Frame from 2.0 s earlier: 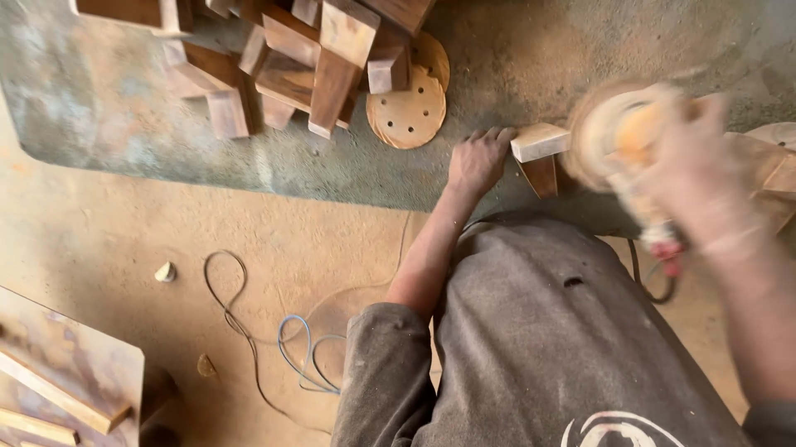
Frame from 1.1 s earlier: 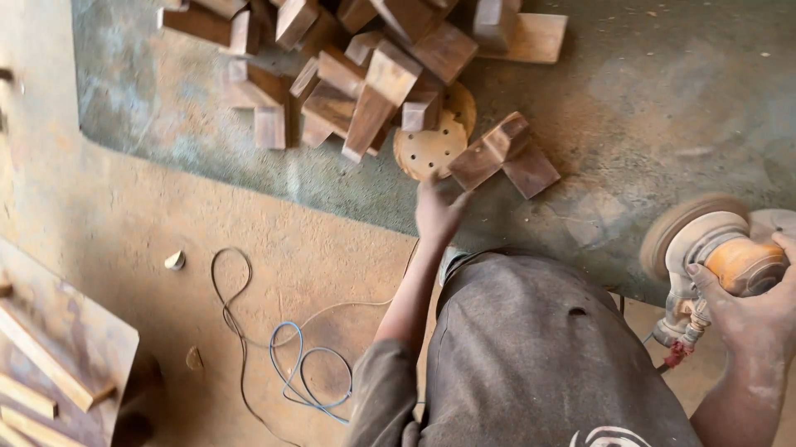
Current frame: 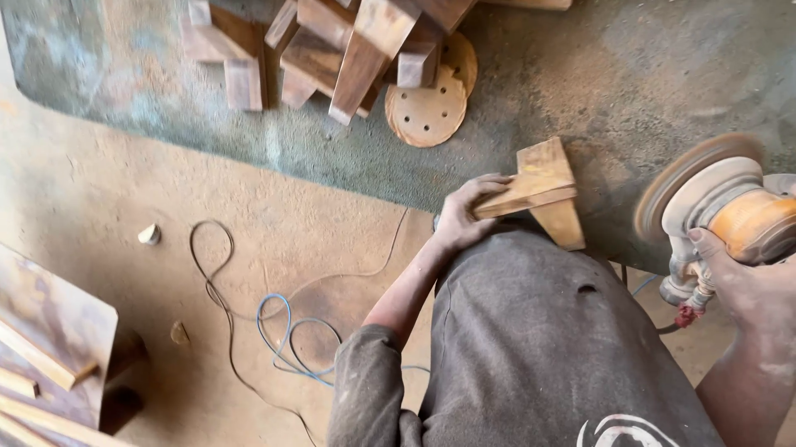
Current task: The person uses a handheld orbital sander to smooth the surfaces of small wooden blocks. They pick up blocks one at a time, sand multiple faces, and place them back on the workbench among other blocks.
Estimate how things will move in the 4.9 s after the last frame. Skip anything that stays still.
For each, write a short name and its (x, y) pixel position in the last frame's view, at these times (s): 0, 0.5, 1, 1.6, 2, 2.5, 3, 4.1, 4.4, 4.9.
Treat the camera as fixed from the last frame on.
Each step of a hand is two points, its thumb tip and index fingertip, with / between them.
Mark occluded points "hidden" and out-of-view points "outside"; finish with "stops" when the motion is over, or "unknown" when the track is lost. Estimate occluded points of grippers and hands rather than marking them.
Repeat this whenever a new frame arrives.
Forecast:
orange and white orbital sander: (721, 209) (642, 185) (543, 168) (528, 155) (553, 164) (604, 156) (552, 174) (563, 178) (639, 170) (678, 217)
angled wooden block with tapered leg: (542, 192) (558, 175) hidden hidden hidden (555, 170) hidden (497, 199) (554, 177) (514, 184)
left hand: (495, 214)/(503, 185) (522, 183)/(531, 160) (515, 170)/(520, 145) (537, 180)/(533, 159) (533, 182)/(535, 160) (524, 179)/(536, 151) (525, 192)/(522, 168) (509, 194)/(509, 173) (500, 180)/(509, 162) (478, 193)/(483, 168)
right hand: (699, 236)/(730, 226) (628, 221)/(693, 158) (536, 209)/(552, 145) (525, 195)/(537, 133) (553, 205)/(572, 140) (589, 193)/(629, 118) (545, 203)/(563, 156) (557, 207)/(576, 176) (623, 203)/(686, 153) (658, 233)/(723, 212)

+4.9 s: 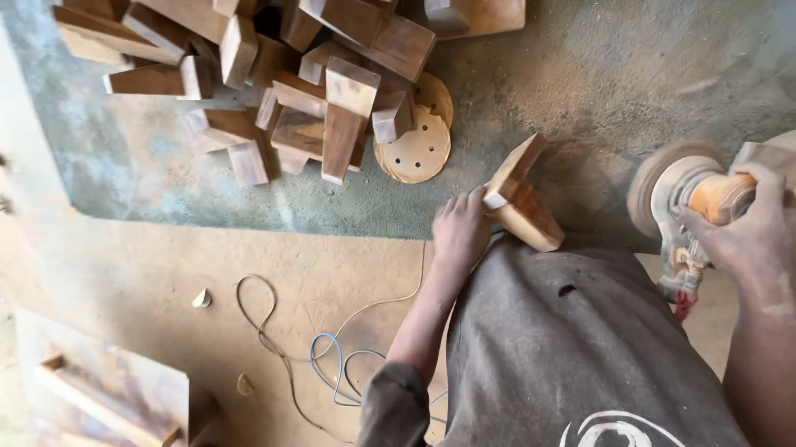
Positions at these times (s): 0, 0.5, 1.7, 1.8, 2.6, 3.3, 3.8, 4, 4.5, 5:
orange and white orbital sander: (696, 195) (666, 181) (558, 191) (562, 188) (687, 131) (621, 161) (764, 181) (743, 210) (669, 196) (669, 172)
angled wooden block with tapered leg: (517, 196) (569, 169) (628, 152) (629, 151) (568, 194) (553, 199) (561, 144) (569, 136) (597, 159) (592, 158)
left hand: (484, 212)/(483, 188) (538, 170)/(546, 141) (551, 180)/(543, 175) (548, 184)/(541, 175) (530, 197)/(542, 165) (531, 191)/(540, 161) (535, 175)/(529, 145) (544, 166)/(531, 131) (577, 176)/(569, 140) (591, 183)/(582, 143)
right hand: (680, 215)/(744, 181) (651, 221)/(714, 154) (557, 221)/(571, 179) (560, 223)/(569, 176) (660, 178)/(729, 103) (619, 196)/(656, 147) (731, 202)/outside (721, 227)/outside (646, 233)/(705, 169) (636, 204)/(705, 142)

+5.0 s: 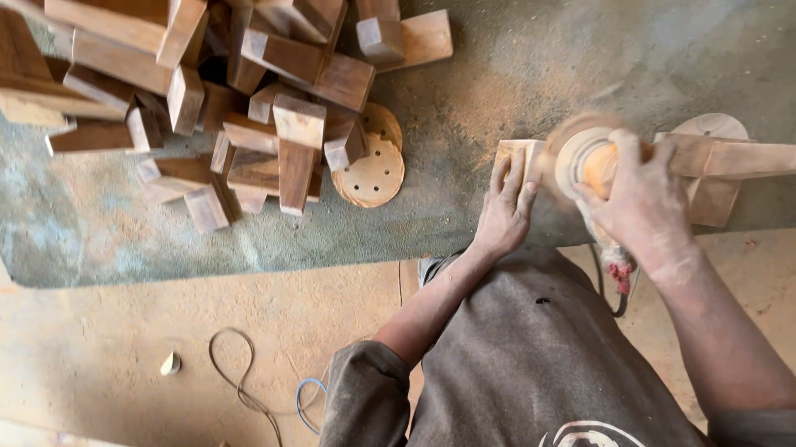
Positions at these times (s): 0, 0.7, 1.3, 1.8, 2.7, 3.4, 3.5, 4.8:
orange and white orbital sander: (593, 164) (564, 162) (600, 176) (591, 196) (595, 191) (689, 247) (699, 234) (640, 191)
angled wooden block with tapered leg: (529, 161) (513, 163) (530, 168) (529, 165) (528, 160) (515, 152) (521, 146) (538, 161)
left hand: (531, 183)/(518, 149) (510, 170)/(496, 142) (522, 180)/(509, 154) (519, 177)/(510, 150) (526, 181)/(519, 154) (478, 161)/(481, 140) (484, 156)/(481, 132) (521, 173)/(517, 145)
right hand: (572, 196)/(615, 134) (570, 186)/(587, 138) (609, 197)/(610, 161) (604, 222)/(604, 184) (602, 228)/(609, 184) (676, 267)/(709, 215) (681, 260)/(744, 215) (631, 231)/(659, 173)

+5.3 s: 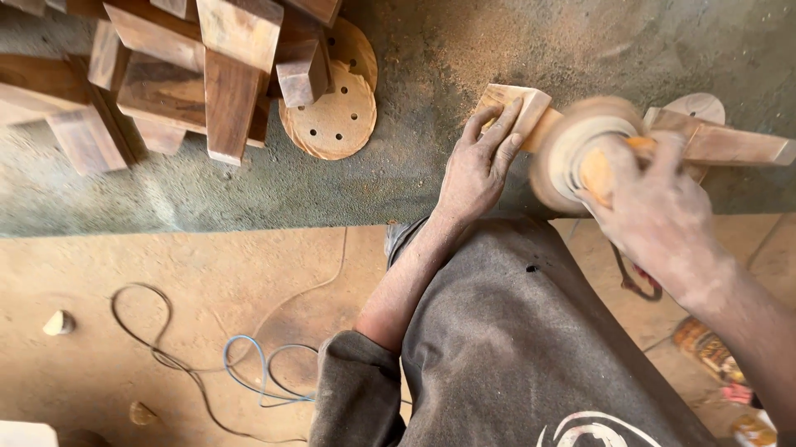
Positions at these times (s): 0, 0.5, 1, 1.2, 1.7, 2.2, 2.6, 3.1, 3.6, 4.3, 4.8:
orange and white orbital sander: (593, 161) (653, 213) (613, 196) (632, 194) (594, 152) (584, 106) (572, 162) (581, 112) (617, 182) (606, 174) (588, 163)
angled wooden block with tapered leg: (525, 119) (524, 88) (474, 82) (487, 87) (497, 108) (507, 101) (513, 107) (507, 112) (522, 126) (523, 124) (516, 123)
left hand: (517, 138)/(517, 102) (506, 123)/(495, 77) (486, 142)/(441, 105) (483, 148)/(458, 102) (476, 127)/(481, 93) (494, 142)/(488, 96) (484, 148)/(492, 97) (480, 150)/(488, 107) (487, 162)/(490, 106) stops
right hand: (585, 203)/(613, 153) (632, 235)/(696, 181) (597, 220)/(660, 184) (615, 213)/(680, 181) (579, 192)/(630, 122) (564, 147)/(612, 71) (561, 197)/(603, 138) (573, 157)/(615, 85) (606, 225)/(654, 176) (597, 218)/(617, 161) (587, 214)/(605, 158)

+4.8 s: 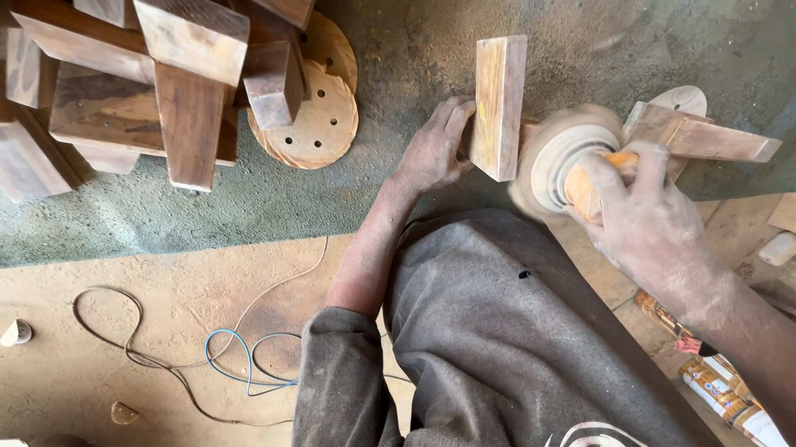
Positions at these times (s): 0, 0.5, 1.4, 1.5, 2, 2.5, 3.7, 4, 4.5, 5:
orange and white orbital sander: (578, 168) (630, 181) (603, 182) (603, 182) (592, 178) (667, 169) (596, 165) (615, 157) (633, 154) (614, 159)
angled wooden block with tapered leg: (501, 117) (510, 125) (518, 126) (516, 124) stops
right hand: (576, 218)/(596, 163) (617, 227)/(662, 170) (596, 229)/(617, 171) (598, 230)/(617, 172) (592, 229)/(608, 173) (634, 207)/(699, 142) (643, 177)/(653, 165) (667, 173)/(675, 161) (676, 170)/(692, 160) (660, 173)/(674, 160)

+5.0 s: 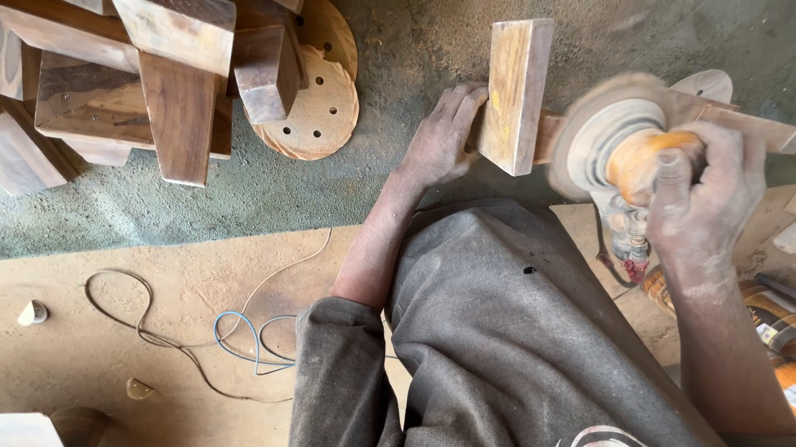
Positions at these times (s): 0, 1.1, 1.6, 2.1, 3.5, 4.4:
orange and white orbital sander: (626, 149) (568, 121) (477, 54) (484, 114) (484, 63) (517, 93)
angled wooden block with tapered leg: (520, 106) (461, 95) (426, 94) (415, 86) (424, 70) (439, 83)
left hand: (477, 147)/(489, 88) (462, 125)/(416, 67) (464, 96)/(398, 36) (440, 66)/(367, 31) (463, 71)/(381, 24) (461, 57)/(374, 4)
right hand: (674, 165)/(690, 150) (550, 159)/(597, 92) (456, 86)/(502, 17) (476, 144)/(500, 93) (475, 98)/(515, 14) (500, 127)/(547, 60)

